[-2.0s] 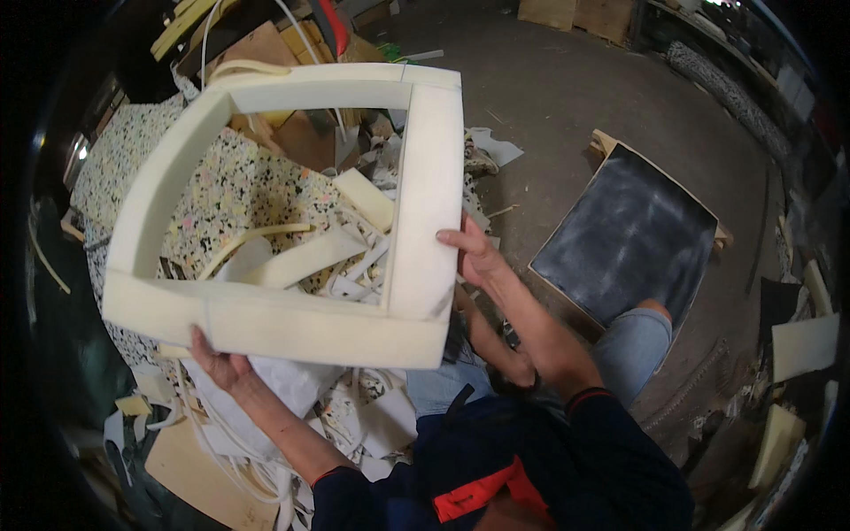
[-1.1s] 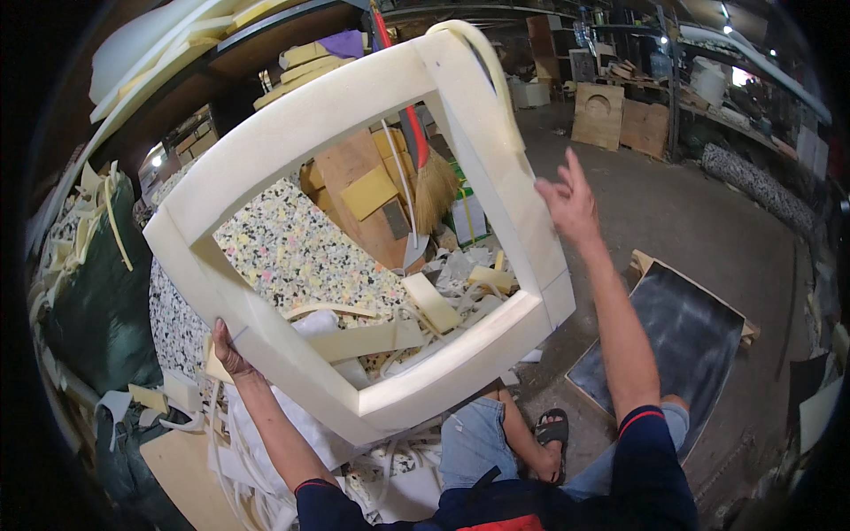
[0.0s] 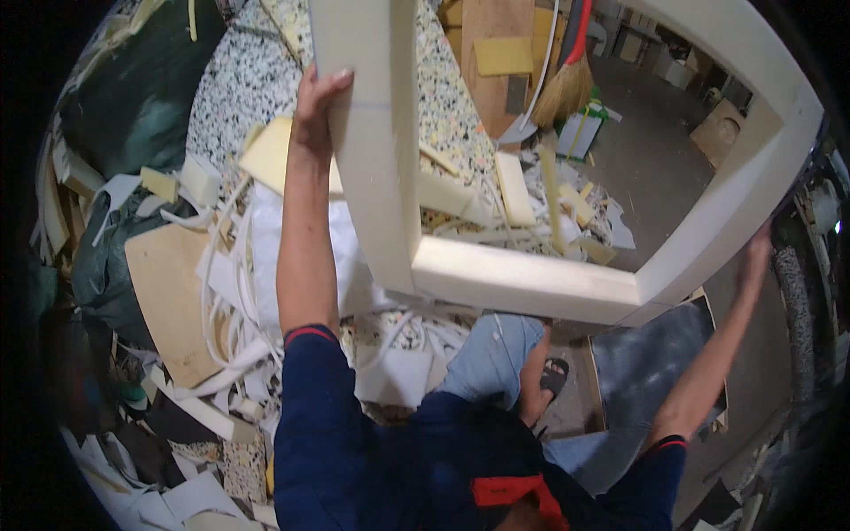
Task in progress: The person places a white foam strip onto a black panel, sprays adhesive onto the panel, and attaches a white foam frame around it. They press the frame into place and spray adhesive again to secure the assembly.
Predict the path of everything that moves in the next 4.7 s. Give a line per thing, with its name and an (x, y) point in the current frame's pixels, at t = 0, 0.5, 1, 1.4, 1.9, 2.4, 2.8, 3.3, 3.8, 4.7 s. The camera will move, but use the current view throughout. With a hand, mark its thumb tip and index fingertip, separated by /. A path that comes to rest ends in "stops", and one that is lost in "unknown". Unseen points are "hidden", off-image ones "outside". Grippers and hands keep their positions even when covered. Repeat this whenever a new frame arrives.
white foam frame: (525, 281) (557, 290) (643, 320) (670, 379) (670, 401) (629, 430) (620, 431) (614, 432) stops
left hand: (345, 75)/(353, 53) (407, 156)/(417, 157) (624, 134)/(619, 131) (688, 207)/(678, 213) (702, 264)/(690, 264) (665, 338)/(668, 315) (649, 336)/(655, 322) (637, 337)/(642, 324) stops
right hand: (773, 216)/(775, 207) (724, 300)/(724, 289) (757, 366)/(749, 368) (747, 442)/(733, 446) (736, 484)/(724, 485) (709, 475)/(707, 484) (708, 476)/(706, 486) (701, 475)/(698, 485) (705, 472)/(703, 481) (704, 467)/(702, 478)

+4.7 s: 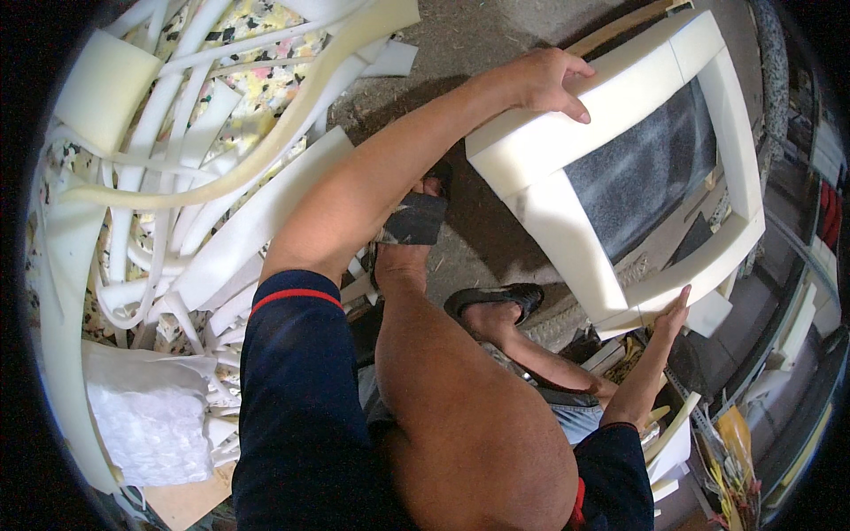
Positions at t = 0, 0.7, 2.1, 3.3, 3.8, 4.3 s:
white foam frame: (566, 247) (564, 241) (560, 237) (568, 222) (586, 215) (594, 199)
left hand: (585, 123)/(587, 72) (575, 129)/(575, 75) (577, 120)/(571, 73) (577, 132)/(561, 68) (567, 143)/(558, 73) (567, 143)/(560, 74)
right hand: (689, 286)/(686, 283) (679, 284)/(678, 280) (669, 268)/(666, 267) (657, 67)/(645, 76) (707, 24)/(704, 42) (734, 35)/(726, 53)

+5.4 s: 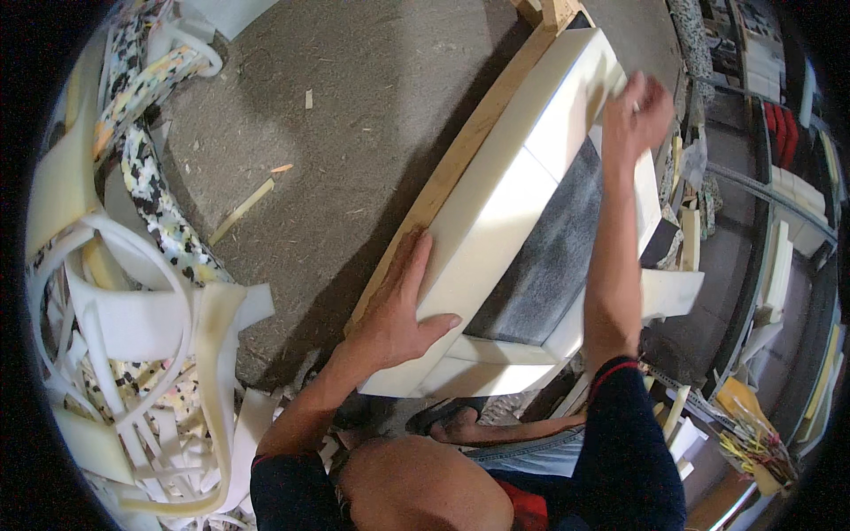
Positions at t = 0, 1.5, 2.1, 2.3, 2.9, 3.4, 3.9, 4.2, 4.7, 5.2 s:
white foam frame: (485, 370) (474, 376) (496, 363) (499, 353) (502, 373) (465, 346) (474, 336) (470, 334) (467, 296) (481, 310)
right hand: (642, 73)/(654, 79) (547, 191)/(541, 183) (606, 66)/(623, 56) (595, 62)/(612, 53) (570, 45)/(606, 32) (491, 276)/(542, 236) (509, 363)/(546, 347) (509, 369)/(542, 338) (547, 329)/(541, 324) (533, 328)/(532, 313)

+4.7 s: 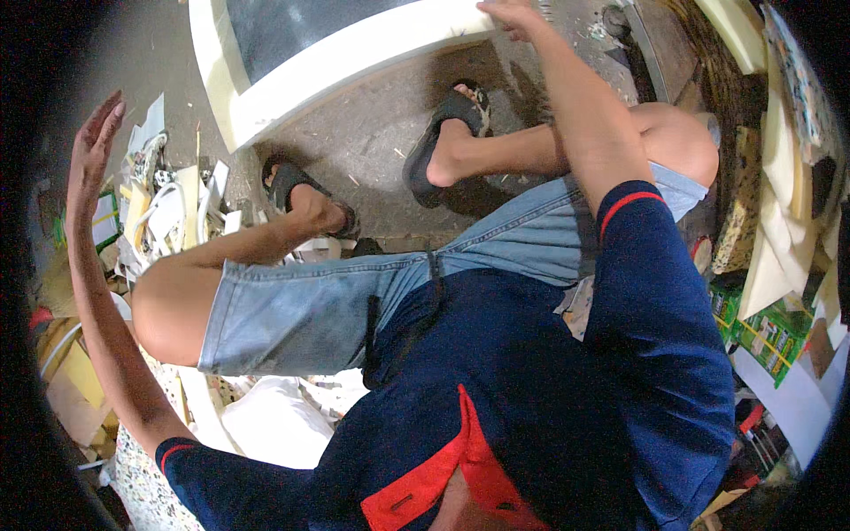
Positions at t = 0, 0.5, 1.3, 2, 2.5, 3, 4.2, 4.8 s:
white foam frame: (365, 56) (354, 51) (375, 47) (368, 46) (361, 51) (360, 51) (343, 62) (343, 78)
left hand: (119, 111)/(116, 96) (278, 95)/(266, 91) (316, 49)/(306, 51) (409, 47)/(390, 8) (417, 61)/(418, 15) (420, 60)/(421, 14) (290, 113)/(321, 121) (295, 97)/(305, 102)
right hand: (484, 2)/(503, 10) (447, 12)/(463, 10) outside (457, 10)/(461, 11) (451, 16)/(465, 10) (449, 17)/(468, 7) (398, 24)/outside (336, 58)/(336, 24)

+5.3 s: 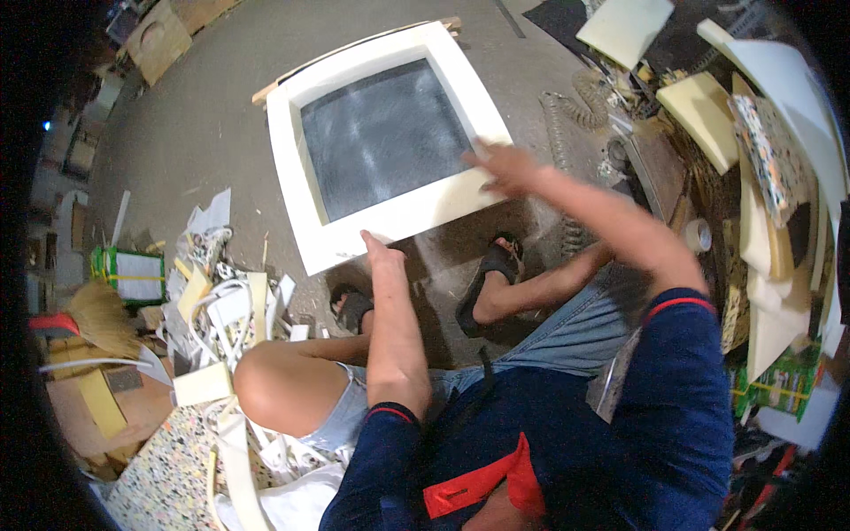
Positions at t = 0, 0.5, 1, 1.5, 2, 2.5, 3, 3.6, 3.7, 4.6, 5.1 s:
white foam frame: (412, 215) (431, 212) (414, 225) (394, 240) (413, 195) (404, 197) (405, 187) (396, 188) (396, 188) (421, 206) (374, 245)
left hand: (357, 228)/(372, 235) (331, 119)/(327, 128) (306, 97)/(302, 105) (371, 74)/(365, 87) (377, 55)/(361, 59) (367, 59)/(356, 77) (384, 54)/(372, 73) (395, 58)/(380, 68) (394, 60)/(379, 69) (416, 134)/(407, 150) (425, 136)/(418, 159)
right hand: (483, 191)/(467, 155) (533, 97)/(530, 118) (499, 126)/(490, 156) (480, 172)/(472, 197) (437, 86)/(451, 84) (429, 88)/(446, 79) (435, 91)/(451, 82) (437, 92)/(453, 86) (440, 87)/(457, 79) (454, 76)/(454, 73) (453, 168)/(460, 163)

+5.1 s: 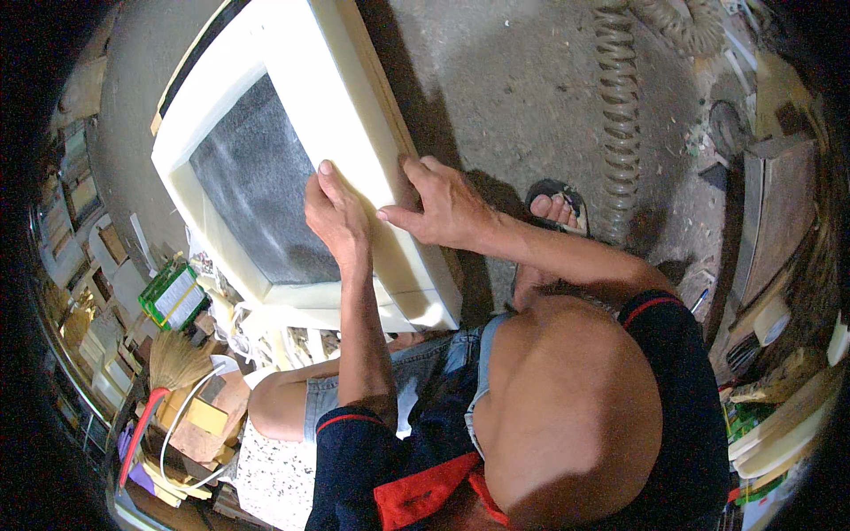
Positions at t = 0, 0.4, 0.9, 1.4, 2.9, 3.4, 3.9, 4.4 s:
white foam frame: (332, 305) (326, 294) (324, 281) (313, 298) (338, 306) (333, 310) (332, 304) (327, 297)
left hand: (324, 163)/(338, 185) (322, 170)/(329, 176) (330, 173)/(325, 176) (349, 162)/(336, 160) (387, 248)/(350, 237) (365, 267)/(327, 261) (367, 272)/(325, 271) (326, 280)/(298, 289)
right hand: (386, 214)/(407, 168) (385, 228)/(403, 164) (391, 225)/(405, 164) (246, 229)/(200, 155) (381, 234)/(386, 191) (392, 262)/(399, 222) (397, 261)/(407, 223) (370, 280)/(356, 250)

